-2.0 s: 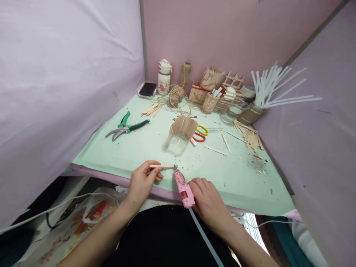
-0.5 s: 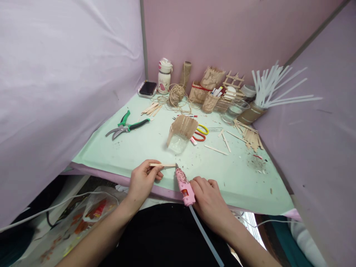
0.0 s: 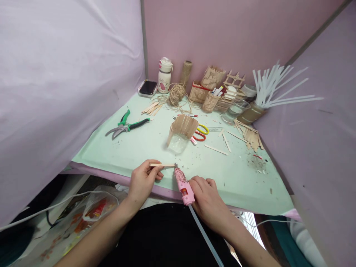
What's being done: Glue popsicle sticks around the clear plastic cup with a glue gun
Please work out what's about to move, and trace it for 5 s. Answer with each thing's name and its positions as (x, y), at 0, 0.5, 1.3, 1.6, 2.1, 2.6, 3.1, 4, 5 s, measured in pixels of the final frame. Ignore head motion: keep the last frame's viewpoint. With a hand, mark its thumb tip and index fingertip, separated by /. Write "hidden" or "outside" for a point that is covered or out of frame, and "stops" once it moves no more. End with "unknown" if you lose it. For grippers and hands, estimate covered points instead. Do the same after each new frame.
pink hot glue gun: (184, 187) (181, 188) (186, 188) (187, 189) (189, 187) (195, 168) (192, 160) (187, 152) (185, 151)
wooden popsicle stick: (164, 165) (164, 165) (164, 165) (164, 165) (165, 169) (168, 165) stops
left hand: (162, 165)/(160, 164) (162, 165)/(160, 164) (162, 165)/(160, 164) (161, 165)/(160, 164) (161, 170)/(162, 168) (169, 165)/(169, 163) (169, 164)/(170, 163) stops
right hand: (191, 192)/(188, 193) (185, 193)/(184, 195) (191, 193)/(189, 195) (192, 194)/(189, 196) (191, 193)/(192, 199) (194, 175)/(184, 168) (191, 166)/(184, 168) (185, 160)/(196, 168) (185, 158)/(185, 165)

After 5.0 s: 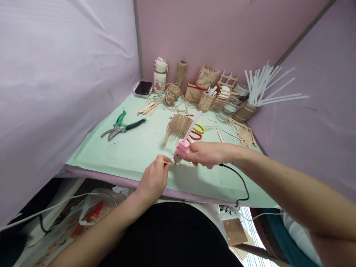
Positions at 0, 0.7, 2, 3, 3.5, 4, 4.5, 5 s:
right hand: (182, 157)/(182, 164) (182, 160)/(192, 164) (183, 160)/(192, 168) (185, 159)/(192, 169) (185, 161)/(195, 169) (185, 160)/(196, 166) stops

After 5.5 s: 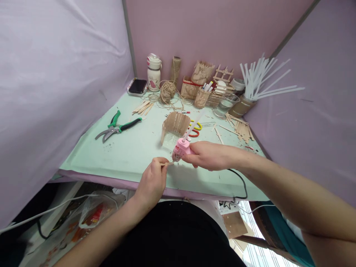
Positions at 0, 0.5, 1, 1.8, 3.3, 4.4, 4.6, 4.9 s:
pink hot glue gun: (181, 149) (181, 151) (179, 151) (181, 150) (180, 149) (194, 176) (197, 173) (193, 170)
wooden popsicle stick: (165, 164) (165, 164) (165, 164) (165, 164) (165, 164) (151, 159) (152, 160) (158, 157)
left hand: (166, 165)/(165, 163) (167, 165)/(166, 163) (167, 165)/(167, 163) (166, 165)/(166, 163) (166, 166)/(166, 163) (149, 155)/(146, 157) (150, 157)/(148, 156) (155, 156)/(157, 154)
right hand: (183, 157)/(193, 164) (183, 160)/(194, 165) (181, 159)/(193, 165) (181, 160)/(192, 165) (181, 158)/(192, 167) (196, 183)/(192, 179) (197, 181)/(193, 177) (194, 178)/(190, 178)

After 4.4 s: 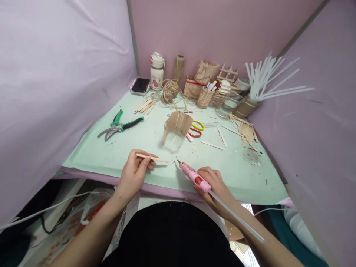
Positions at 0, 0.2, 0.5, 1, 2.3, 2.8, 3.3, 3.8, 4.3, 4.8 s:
pink hot glue gun: (195, 177) (198, 175) (195, 171) (195, 171) (203, 170) (197, 170) (198, 172) (198, 174) (199, 174) (187, 174)
wooden popsicle stick: (152, 159) (153, 159) (159, 157) (158, 155) (160, 152) (161, 156) (159, 153) (162, 153) (160, 152) (163, 159)
left hand: (151, 155)/(148, 156) (151, 157)/(149, 156) (156, 155)/(158, 154) (155, 153)/(154, 152) (156, 146)/(155, 149) (159, 148)/(157, 151) (154, 146)/(155, 147) (157, 148)/(153, 142) (157, 149)/(152, 142) (160, 158)/(158, 159)
right hand: (197, 184)/(193, 180) (198, 182)/(195, 178) (195, 179)/(191, 179) (196, 179)/(191, 179) (200, 178)/(192, 164) (195, 179)/(191, 171) unknown

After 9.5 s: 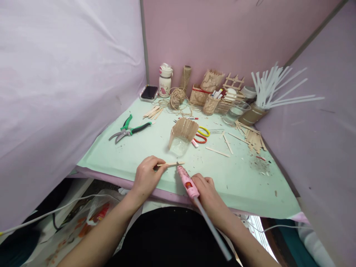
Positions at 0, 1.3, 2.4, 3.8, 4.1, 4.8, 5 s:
pink hot glue gun: (188, 182) (192, 180) (206, 175) (217, 180) (217, 182) (219, 183) (220, 183)
wooden popsicle stick: (170, 165) (170, 165) (173, 166) (192, 160) stops
left hand: (167, 164)/(165, 165) (168, 164)/(165, 166) (169, 167)/(171, 167) (186, 165)/(185, 162) (186, 167)/(186, 165) (184, 170)/(184, 169) (184, 170)/(185, 168)
right hand: (191, 187)/(188, 189) (191, 186)/(185, 181) (200, 183)/(197, 188) (205, 183)/(197, 178) (205, 184)/(201, 169) unknown

